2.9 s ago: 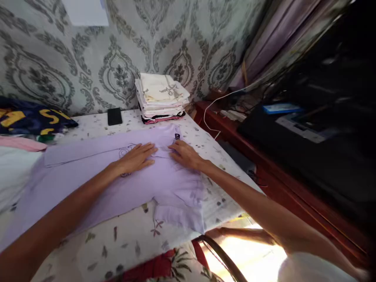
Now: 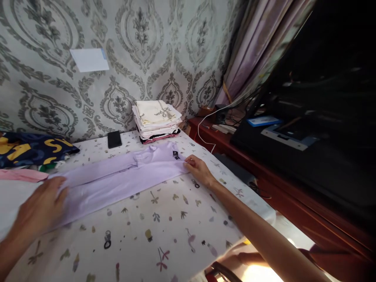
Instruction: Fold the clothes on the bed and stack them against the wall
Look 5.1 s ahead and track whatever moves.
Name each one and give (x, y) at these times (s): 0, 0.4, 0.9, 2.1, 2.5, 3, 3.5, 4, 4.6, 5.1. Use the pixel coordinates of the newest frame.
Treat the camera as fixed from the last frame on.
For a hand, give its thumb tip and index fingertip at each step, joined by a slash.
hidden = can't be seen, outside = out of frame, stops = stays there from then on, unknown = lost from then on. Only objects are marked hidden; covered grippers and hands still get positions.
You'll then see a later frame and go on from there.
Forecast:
lavender T-shirt: (115, 179) (119, 177) (124, 176) (128, 177) (127, 177) (126, 176) (123, 175) (122, 175) (124, 176) (120, 177)
left hand: (65, 187)/(66, 184) (153, 149)/(150, 151) (152, 138)/(150, 141) (188, 159)/(185, 162) (187, 161)/(185, 161) (188, 165)/(188, 161) (171, 157)/(173, 157) (163, 152)/(164, 149) (158, 143)/(158, 144) (148, 155)/(145, 154)
right hand: (183, 163)/(185, 163) (185, 168)/(182, 160) (190, 168)/(184, 166) (195, 168)/(192, 161) (196, 168)/(192, 164) (201, 171)/(194, 168) (191, 168)/(192, 169) (193, 168)/(187, 161) (194, 168)/(188, 165) (161, 156)/(159, 155)

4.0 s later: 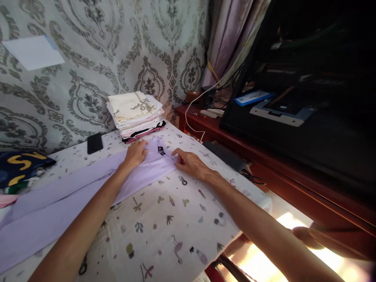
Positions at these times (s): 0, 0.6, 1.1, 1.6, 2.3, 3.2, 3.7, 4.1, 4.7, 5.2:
left hand: (146, 150)/(147, 147) (139, 142)/(139, 142) (130, 155)/(127, 156) (114, 156)/(117, 154) (130, 147)/(131, 145) (122, 159)/(118, 159) (111, 162)/(108, 160) (109, 194)/(112, 188) (111, 178)/(110, 180) (113, 181)/(111, 184)
right hand: (177, 164)/(171, 157) (178, 164)/(172, 161) (144, 156)/(142, 154) (145, 156)/(142, 154) (146, 156)/(141, 154) (143, 156)/(141, 156) (147, 154)/(143, 154) (175, 158)/(174, 163) (169, 161)/(172, 161) (173, 164)/(172, 159)

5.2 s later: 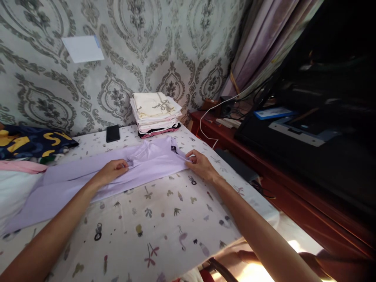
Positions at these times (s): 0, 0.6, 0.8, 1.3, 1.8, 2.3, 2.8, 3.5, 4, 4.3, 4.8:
left hand: (130, 169)/(126, 171) (86, 177)/(75, 184) (51, 190)/(47, 193) (37, 195)/(29, 197) unknown
right hand: (186, 163)/(186, 158) (185, 165)/(185, 163) (152, 166)/(148, 166) (130, 162)/(132, 163) (130, 163)/(130, 165) (124, 187)/(122, 189) (132, 174)/(131, 177) (164, 169)/(165, 157) (164, 170)/(165, 159) (141, 178)/(140, 171) (18, 233)/(25, 224)

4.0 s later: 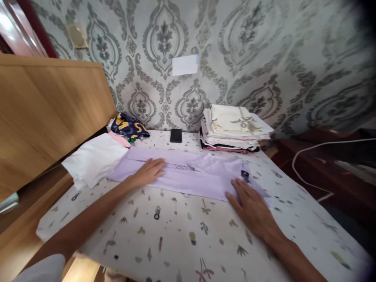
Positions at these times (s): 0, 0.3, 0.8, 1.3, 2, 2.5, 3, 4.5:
lavender T-shirt: (176, 172) (175, 171) (174, 170) (170, 170) (170, 170) (172, 170) (181, 171) (201, 175)
left hand: (163, 171)/(167, 165) (123, 155)/(127, 151) (134, 150)/(135, 147) (124, 162)/(127, 162) (121, 158)/(128, 156) (134, 148)/(137, 145) (139, 141)/(140, 140) unknown
right hand: (229, 194)/(231, 181) (204, 189)/(201, 181) (114, 181)/(117, 177) (116, 180)/(114, 180) (115, 180)/(113, 180) (113, 177)/(114, 175) (132, 169)/(130, 166) (183, 172)/(176, 159)

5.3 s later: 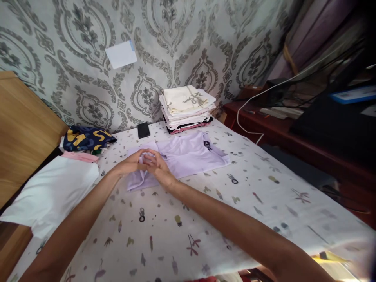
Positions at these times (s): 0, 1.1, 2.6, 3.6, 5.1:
left hand: (151, 165)/(152, 152) (156, 166)/(159, 159) (158, 179)/(159, 177) (158, 169)/(160, 169) (120, 193)/(126, 188)

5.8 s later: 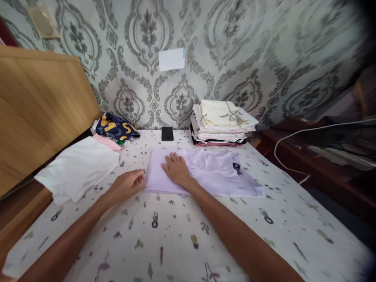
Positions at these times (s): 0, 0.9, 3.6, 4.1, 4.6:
lavender T-shirt: (197, 172) (194, 173) (229, 172) stops
left hand: (142, 179)/(143, 181) (162, 147)/(157, 151) (245, 166)/(241, 159) (214, 186)/(216, 190) (207, 188)/(218, 192)
right hand: (163, 163)/(166, 157) (163, 163)/(167, 156) (260, 147)/(246, 150) (243, 161)/(235, 153) (248, 163)/(238, 156)

